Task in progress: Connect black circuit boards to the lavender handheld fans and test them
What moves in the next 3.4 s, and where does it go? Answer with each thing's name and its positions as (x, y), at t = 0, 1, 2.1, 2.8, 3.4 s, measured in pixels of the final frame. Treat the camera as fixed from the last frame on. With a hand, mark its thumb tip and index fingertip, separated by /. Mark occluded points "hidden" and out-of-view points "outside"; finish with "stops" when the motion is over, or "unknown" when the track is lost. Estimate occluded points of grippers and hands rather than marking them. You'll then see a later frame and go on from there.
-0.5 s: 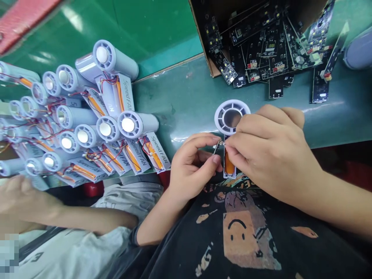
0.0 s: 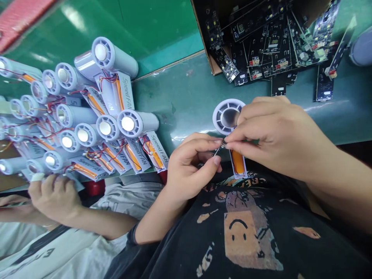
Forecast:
black circuit board: (219, 150) hidden (218, 148) (224, 154) (246, 154)
left hand: (221, 159)/(225, 148) (214, 152)/(223, 150) (225, 155)/(223, 141) (229, 162)/(231, 150) (236, 190)/(225, 142)
right hand: (227, 138)/(230, 147) (239, 150)/(234, 152) (233, 141)/(230, 144) (231, 142)/(229, 145) (238, 164)/(244, 173)

